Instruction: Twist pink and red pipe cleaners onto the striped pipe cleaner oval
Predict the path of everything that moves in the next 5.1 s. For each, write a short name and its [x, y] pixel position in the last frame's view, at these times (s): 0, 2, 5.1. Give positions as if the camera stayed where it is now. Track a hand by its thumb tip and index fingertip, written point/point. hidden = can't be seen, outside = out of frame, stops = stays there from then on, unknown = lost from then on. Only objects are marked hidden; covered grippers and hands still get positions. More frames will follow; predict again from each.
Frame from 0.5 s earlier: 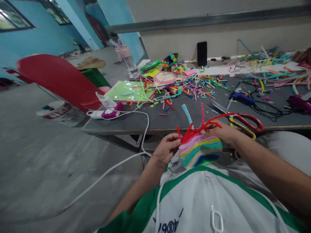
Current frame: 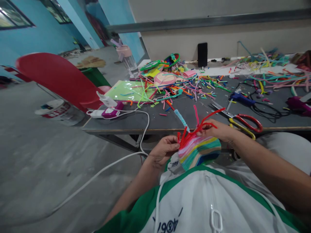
striped pipe cleaner oval: [198, 150] [195, 127] [199, 125]
left hand: [180, 146]/[180, 143] [174, 129]/[171, 125] unknown

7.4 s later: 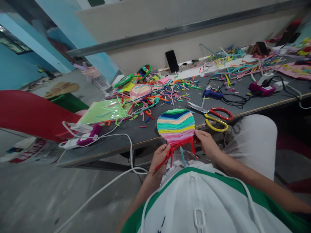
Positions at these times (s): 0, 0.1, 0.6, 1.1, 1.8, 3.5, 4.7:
left hand: [171, 144]/[172, 147] [172, 144]/[171, 148] [171, 145]/[171, 149] [172, 145]/[172, 148] [164, 140]/[170, 140] [167, 140]/[166, 143] [190, 125]/[188, 115]
right hand: [196, 130]/[193, 135] [194, 132]/[192, 135] [193, 134]/[191, 135] [193, 135]/[191, 137] [196, 135]/[193, 135] [196, 146]/[193, 141] [193, 140]/[192, 140]

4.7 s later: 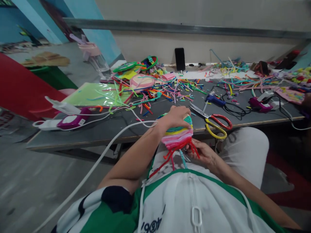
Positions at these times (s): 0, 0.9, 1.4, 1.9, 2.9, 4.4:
striped pipe cleaner oval: [177, 132] [172, 123] [179, 109] [180, 123] [182, 130] [181, 136]
left hand: [191, 127]/[190, 116] [178, 99]/[177, 102] unknown
right hand: [192, 143]/[190, 143] [199, 128]/[197, 118] [202, 91]/[194, 90] [205, 98]/[198, 99] [204, 105]/[202, 105] [199, 112]/[195, 113]

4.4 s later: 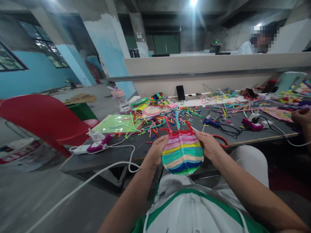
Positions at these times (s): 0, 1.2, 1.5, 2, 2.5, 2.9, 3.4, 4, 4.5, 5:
striped pipe cleaner oval: [182, 153] [183, 158] [183, 159] [184, 156] [174, 134] [177, 145] stops
left hand: [170, 137]/[174, 137] [173, 143]/[176, 142] [174, 144]/[176, 141] [176, 149]/[179, 145] [170, 152]/[172, 146] [170, 160]/[176, 155] [181, 163]/[180, 160] [180, 162]/[179, 165] [178, 161]/[179, 162] [169, 181]/[171, 176]
right hand: [194, 133]/[191, 134] [193, 139]/[190, 139] [193, 140]/[191, 138] [194, 138]/[194, 136] [204, 134]/[196, 135] [191, 158]/[190, 150] [190, 164]/[189, 157] [195, 170]/[191, 158] [184, 162]/[183, 163] [184, 162]/[183, 163]

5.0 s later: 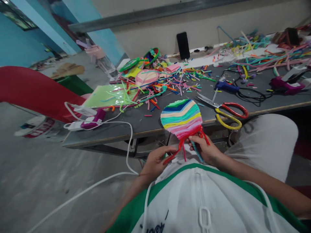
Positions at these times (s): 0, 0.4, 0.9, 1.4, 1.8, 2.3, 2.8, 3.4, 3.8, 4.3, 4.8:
striped pipe cleaner oval: [182, 120] [180, 120] [177, 113] [172, 116] [167, 127] [177, 115] [182, 113] [176, 116] [178, 116] [177, 118] [171, 124]
left hand: [174, 157]/[176, 151] [178, 160]/[183, 158] [177, 149]/[171, 158] [171, 151]/[170, 157] [180, 146]/[176, 150] [176, 143]/[176, 138] [174, 152]/[181, 146] [178, 146]/[182, 143] [177, 144]/[181, 139] [183, 150]/[182, 143] [181, 154]/[181, 146]
right hand: [191, 137]/[189, 138] [188, 138]/[187, 139] [185, 138]/[186, 139] [184, 142]/[185, 143] [182, 148]/[181, 149] [188, 138]/[185, 139] [190, 136]/[186, 136] [187, 141]/[186, 143] [190, 139]/[188, 141] [190, 141]/[187, 144] [188, 145]/[190, 150]

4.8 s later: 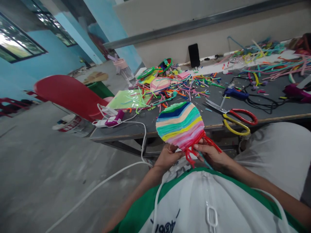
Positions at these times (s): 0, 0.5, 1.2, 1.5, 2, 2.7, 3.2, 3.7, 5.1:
striped pipe cleaner oval: [181, 126] [182, 126] [183, 126] [183, 126] [186, 123] [183, 126] [186, 124] [187, 126] [188, 122]
left hand: [188, 154]/[188, 147] [191, 151]/[189, 141] [194, 154]/[195, 145] [190, 152]/[191, 147] [180, 149]/[180, 150] [184, 152]/[184, 155] [181, 146]/[180, 148] [188, 142]/[185, 147] [183, 136]/[180, 139]
right hand: [195, 146]/[196, 151] [196, 144]/[198, 148] [197, 144]/[197, 148] [197, 146]/[197, 150] [199, 144]/[199, 148] [195, 146]/[197, 150] [196, 143]/[196, 148] [195, 142]/[196, 145] [201, 152]/[199, 152]

